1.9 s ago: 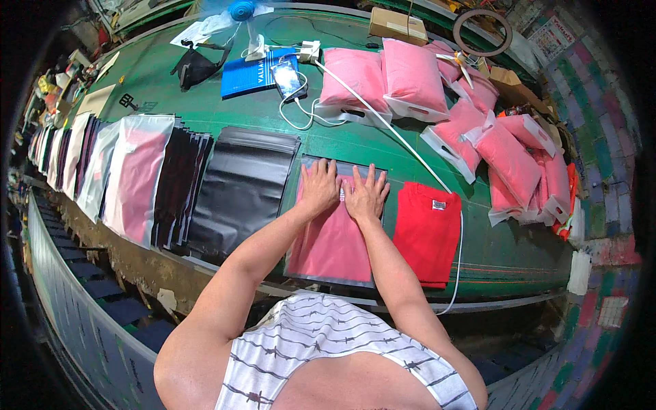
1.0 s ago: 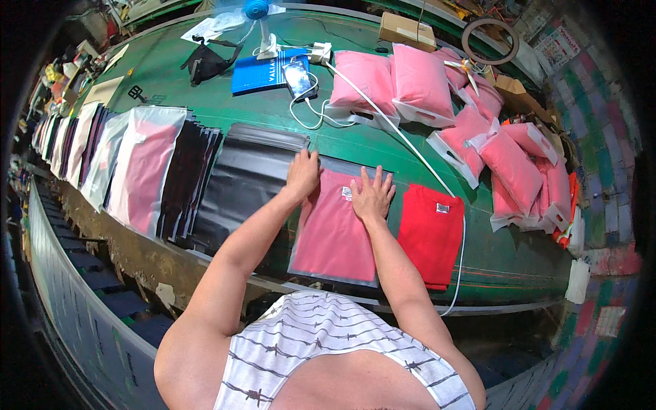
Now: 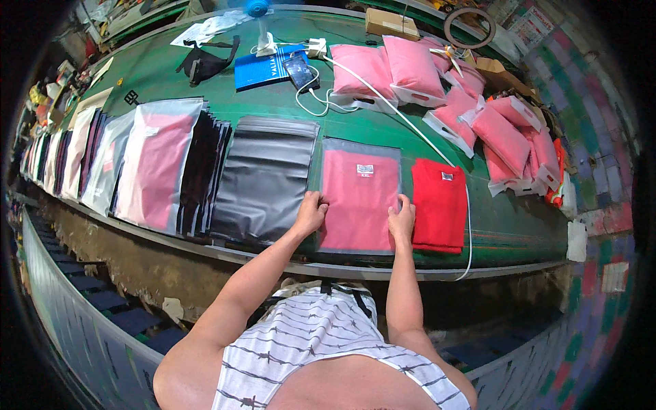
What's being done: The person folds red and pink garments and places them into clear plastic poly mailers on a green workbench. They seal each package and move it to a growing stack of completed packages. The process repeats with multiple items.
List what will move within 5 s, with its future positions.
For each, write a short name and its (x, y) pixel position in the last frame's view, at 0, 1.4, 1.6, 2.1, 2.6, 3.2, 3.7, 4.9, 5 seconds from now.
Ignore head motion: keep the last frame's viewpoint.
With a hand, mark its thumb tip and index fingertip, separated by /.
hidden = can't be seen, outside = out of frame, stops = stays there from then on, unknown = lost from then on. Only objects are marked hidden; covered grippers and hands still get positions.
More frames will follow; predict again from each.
red shirt in frosted bag: (359, 198) (357, 200) (357, 201) (331, 178) (171, 154) (144, 163) (159, 169) (153, 163) (153, 163)
left hand: (325, 206)/(324, 202) (326, 210)/(329, 195) (329, 212)/(333, 190) (295, 198)/(303, 163) (149, 176)/(155, 140) (130, 171)/(130, 150) (173, 119)/(176, 105) (203, 166)/(207, 138) (223, 183)/(227, 155)
right hand: (389, 208)/(400, 195) (386, 220)/(385, 203) (387, 221)/(384, 202) (371, 206)/(372, 181) (219, 178)/(224, 146) (186, 180)/(190, 158) (180, 117)/(192, 104) (286, 172)/(299, 170) (305, 189)/(320, 187)

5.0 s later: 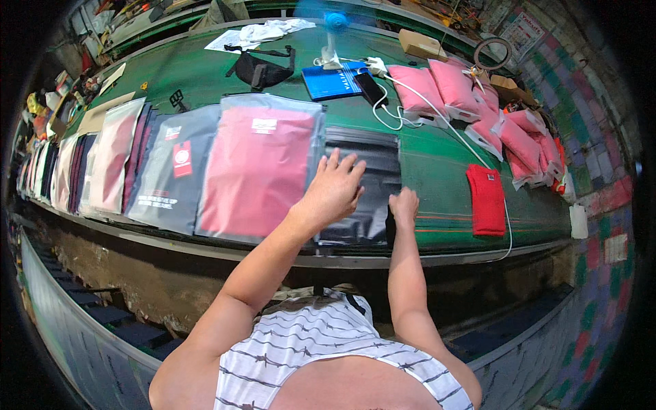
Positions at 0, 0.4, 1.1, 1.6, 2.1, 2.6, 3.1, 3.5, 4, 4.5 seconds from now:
black and frosted poly bag: (364, 190) (361, 187) (387, 193) (443, 188) (453, 190) (464, 196) stops
folded red shirt: (487, 200) (487, 200) (487, 200) (487, 200) (487, 200) (487, 200) (482, 215) (485, 221) (456, 166) (435, 198)
left hand: (359, 189)/(361, 162) (376, 221)/(373, 202) (388, 222)/(385, 206) (422, 219)/(420, 204) (416, 224)/(419, 201) (450, 225)/(449, 211) (466, 191)/(468, 196) (486, 206)/(484, 197) (443, 186)/(452, 175) (416, 219)/(414, 211)
right hand: (391, 195)/(402, 192) (386, 208)/(395, 205) (411, 200)/(417, 196) (452, 196)/(459, 193) (456, 206)/(460, 200) (478, 231)/(478, 218) (487, 243)/(486, 237) (495, 213)/(491, 200) (473, 191)/(475, 179) (459, 219)/(450, 214)

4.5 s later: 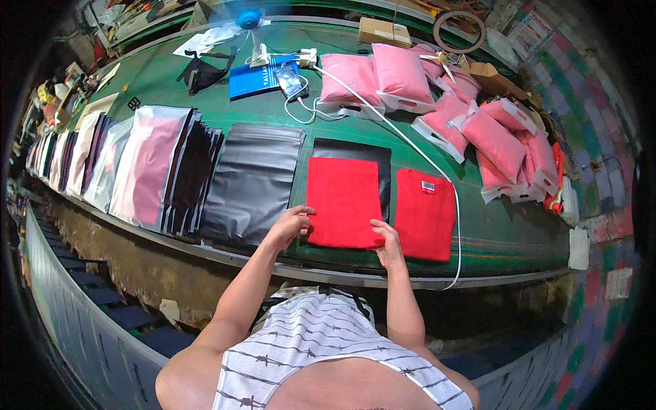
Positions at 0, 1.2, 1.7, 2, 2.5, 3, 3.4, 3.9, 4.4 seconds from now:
black and frosted poly bag: (359, 154) (359, 154) (330, 194) (331, 194) (331, 195) (349, 182) (345, 178) (348, 179) (353, 186)
folded red shirt: (344, 202) (361, 180) (361, 179) (362, 178) (364, 178) (352, 262) (366, 248) (366, 243) (361, 228)
left hand: (310, 223)/(316, 215) (347, 258)/(350, 252) (361, 255)/(361, 251) (344, 248)/(350, 242) (316, 241)/(323, 235) (325, 233)/(329, 215) (317, 229)/(329, 209) (346, 236)/(361, 208) (340, 229)/(373, 199)
right hand: (375, 231)/(369, 222) (368, 218)/(372, 214) (369, 213)/(372, 210) (369, 213)/(372, 210) (373, 209)/(376, 205) (398, 281)/(391, 271) (396, 267)/(394, 259) (379, 249)/(379, 243) (372, 220)/(375, 217)

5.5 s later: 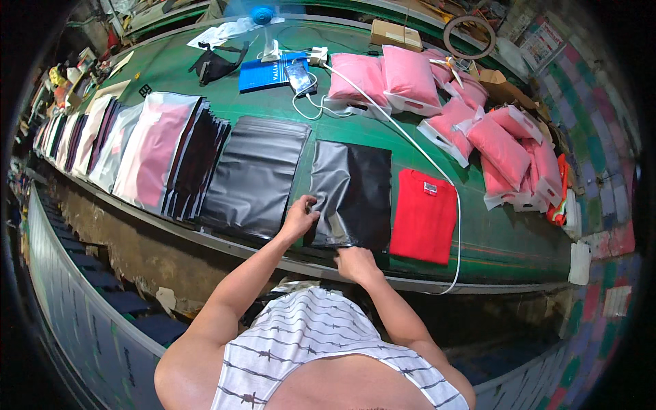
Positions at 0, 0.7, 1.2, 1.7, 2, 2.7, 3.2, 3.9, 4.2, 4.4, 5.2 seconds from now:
black and frosted poly bag: (351, 195) (349, 185) (345, 178) (346, 178) (349, 181) (348, 182) (358, 182) (342, 187) stops
left hand: (317, 214)/(313, 201) (314, 204)/(312, 196) (359, 236)/(365, 224) (363, 238)/(362, 233) (323, 235)/(321, 228) (306, 197)/(308, 192) (282, 161)/(289, 157) (335, 215)/(334, 193) (336, 216)/(335, 193) (337, 215)/(335, 194) (345, 161)/(341, 146)
right hand: (337, 258)/(341, 256) (383, 223)/(387, 214) (382, 231)/(386, 218) (385, 230)/(391, 220) (383, 229)/(388, 222) (378, 210)/(384, 202) (440, 201)/(416, 181) (335, 224)/(342, 206) (343, 196)/(348, 178) (346, 174)/(356, 158) (353, 164)/(362, 152)

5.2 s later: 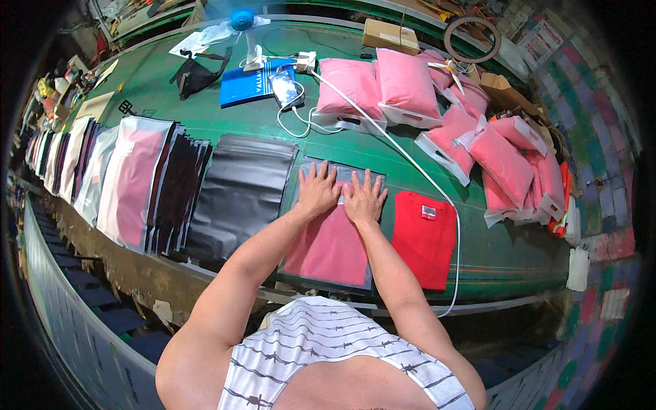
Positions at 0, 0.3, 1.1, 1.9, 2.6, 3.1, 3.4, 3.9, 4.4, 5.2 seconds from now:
black and frosted poly bag: (332, 225) (330, 224) (326, 226) (276, 216) (123, 182) (130, 182) stops
folded red shirt: (332, 230) (330, 228) (326, 230) (271, 223) (118, 186) (132, 184) stops
left hand: (337, 184)/(332, 167) (333, 166)/(332, 161) (302, 175)/(293, 160) (255, 259)/(257, 230) (108, 200)/(108, 180) (119, 166)/(119, 146) (141, 149)/(142, 131) (142, 149)/(145, 131) (156, 199)/(160, 167) (252, 246)/(253, 232)
right hand: (346, 188)/(355, 173) (346, 189)/(356, 173) (345, 189)/(358, 170) (332, 243)/(334, 226) (155, 207)/(154, 185) (142, 166)/(137, 151) (146, 139)/(156, 124) (147, 141)/(157, 125) (265, 197)/(278, 192) (291, 216)/(297, 218)

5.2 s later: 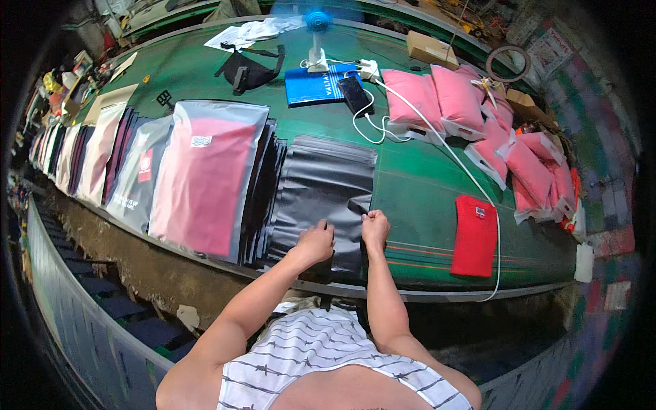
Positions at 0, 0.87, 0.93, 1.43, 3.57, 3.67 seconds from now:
black and frosted poly bag: (323, 205) (415, 213) (416, 213) (423, 175) stops
folded red shirt: (475, 236) (475, 236) (475, 236) (475, 236) (416, 224) (417, 224)
left hand: (332, 244)/(330, 230) (403, 246)/(412, 226) (399, 246)/(409, 226) (441, 256)/(432, 250) (380, 239)/(386, 233) (381, 238)/(385, 234)
right hand: (364, 214)/(369, 216) (447, 216)/(452, 213) (443, 218)/(448, 213) (474, 261)/(482, 254) (444, 241)/(438, 236) (444, 244)/(436, 238)

